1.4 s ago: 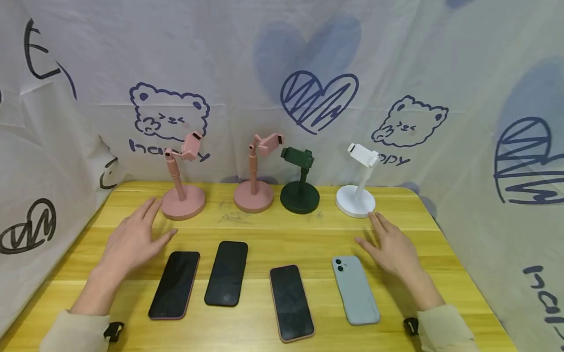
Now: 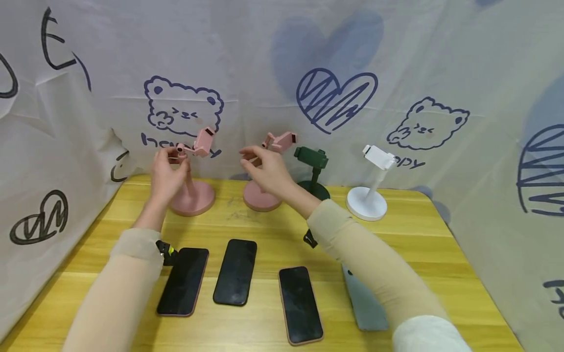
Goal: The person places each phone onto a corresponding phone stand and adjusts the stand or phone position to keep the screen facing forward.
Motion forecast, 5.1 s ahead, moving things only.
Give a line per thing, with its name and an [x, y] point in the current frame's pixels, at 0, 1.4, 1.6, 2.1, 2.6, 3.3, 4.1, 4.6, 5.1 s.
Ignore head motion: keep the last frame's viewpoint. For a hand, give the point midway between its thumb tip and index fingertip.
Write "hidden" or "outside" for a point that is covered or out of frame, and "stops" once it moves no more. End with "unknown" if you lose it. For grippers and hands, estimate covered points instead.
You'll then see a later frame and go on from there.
pink phone stand: [189, 178] [203, 180] [209, 182] [218, 189] [219, 191] [219, 192] [220, 194] [223, 195] [226, 195]
left hand: [185, 156] [199, 159] [204, 160] [218, 162] [219, 164] [197, 162] [198, 166] [201, 202] [207, 245]
right hand: [241, 158] [225, 142] [227, 148] [225, 163] [225, 166] stops

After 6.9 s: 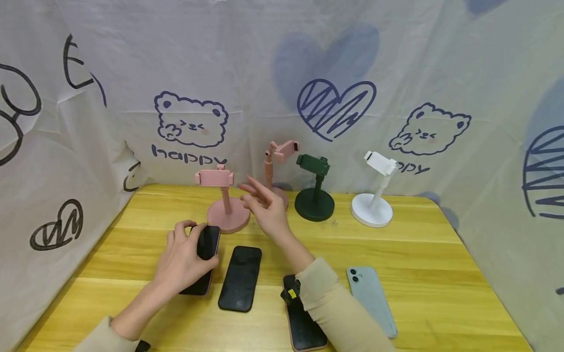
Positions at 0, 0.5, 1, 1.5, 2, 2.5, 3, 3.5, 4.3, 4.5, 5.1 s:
black phone with purple edge: [202, 260] [219, 239] [242, 221] [251, 216] [259, 207] [261, 205] [260, 214] [259, 223] [255, 196] [253, 198] [249, 220]
left hand: [214, 237] [227, 220] [252, 210] [258, 207] [249, 201] [250, 204] [251, 209] [250, 217] [239, 196] [237, 199] [236, 214]
right hand: [248, 186] [253, 198] [254, 207] [262, 205] [276, 194] [280, 194] [280, 198] [276, 212] [277, 199] [274, 199] [260, 216]

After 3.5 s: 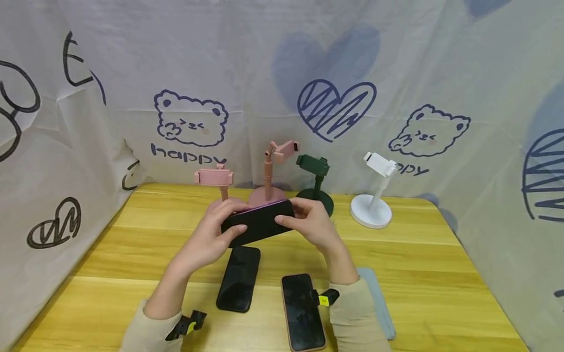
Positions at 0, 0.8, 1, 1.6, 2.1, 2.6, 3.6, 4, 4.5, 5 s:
pink phone stand: [224, 193] [224, 193] [224, 193] [224, 193] [224, 193] [224, 193] [223, 198] [224, 206] [224, 199] [224, 198]
black phone with purple edge: [258, 223] [254, 196] [252, 198] [249, 220] [252, 219] [254, 214] [250, 200] [243, 167] [226, 139] [223, 145]
left hand: [250, 216] [239, 195] [236, 199] [236, 214] [235, 204] [190, 168] [200, 172] stops
right hand: [275, 212] [277, 199] [273, 199] [259, 216] [261, 216] [264, 211] [260, 198] [253, 170] [236, 144] [232, 148]

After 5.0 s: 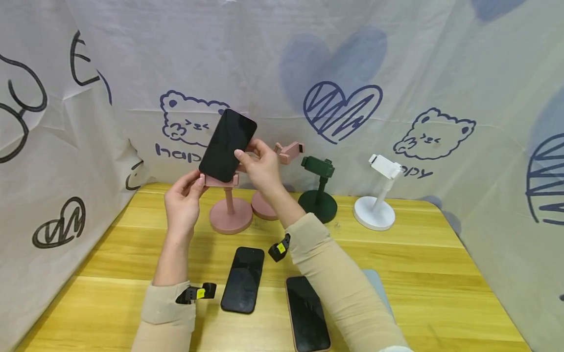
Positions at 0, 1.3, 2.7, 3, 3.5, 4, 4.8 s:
black phone with purple edge: [228, 146] [230, 147] [228, 148] [227, 148] [224, 149] [220, 152] [219, 152]
right hand: [238, 149] [236, 156] [237, 157] [236, 157] [234, 156] [230, 156] [235, 127]

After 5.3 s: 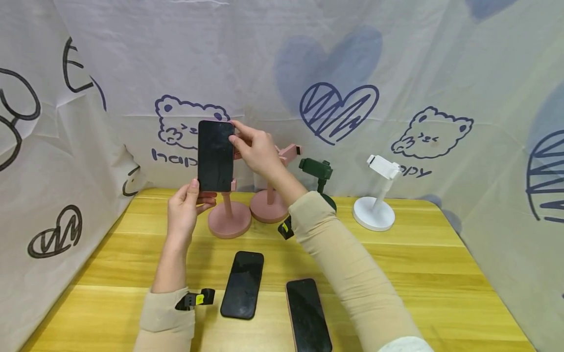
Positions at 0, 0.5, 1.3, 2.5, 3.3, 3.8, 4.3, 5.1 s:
black phone with purple edge: [216, 156] [216, 157] [216, 161] [215, 166] [215, 170] [215, 171] [215, 173] [215, 176]
right hand: [232, 131] [232, 133] [232, 137] [232, 143] [232, 146] [231, 148] [231, 150] [231, 153]

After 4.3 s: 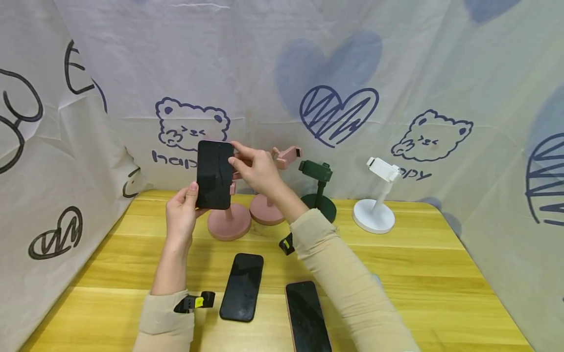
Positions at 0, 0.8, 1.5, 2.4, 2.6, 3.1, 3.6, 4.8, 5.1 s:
black phone with purple edge: [215, 175] [215, 178] [214, 180] [214, 183] stops
pink phone stand: [266, 205] [266, 205] [266, 205] [266, 205] [266, 205] [266, 205] [266, 205] [266, 205] [268, 185]
right hand: [231, 152] [231, 155] [231, 157] [230, 161] [230, 162] [230, 165] [231, 163] [275, 174] [269, 170]

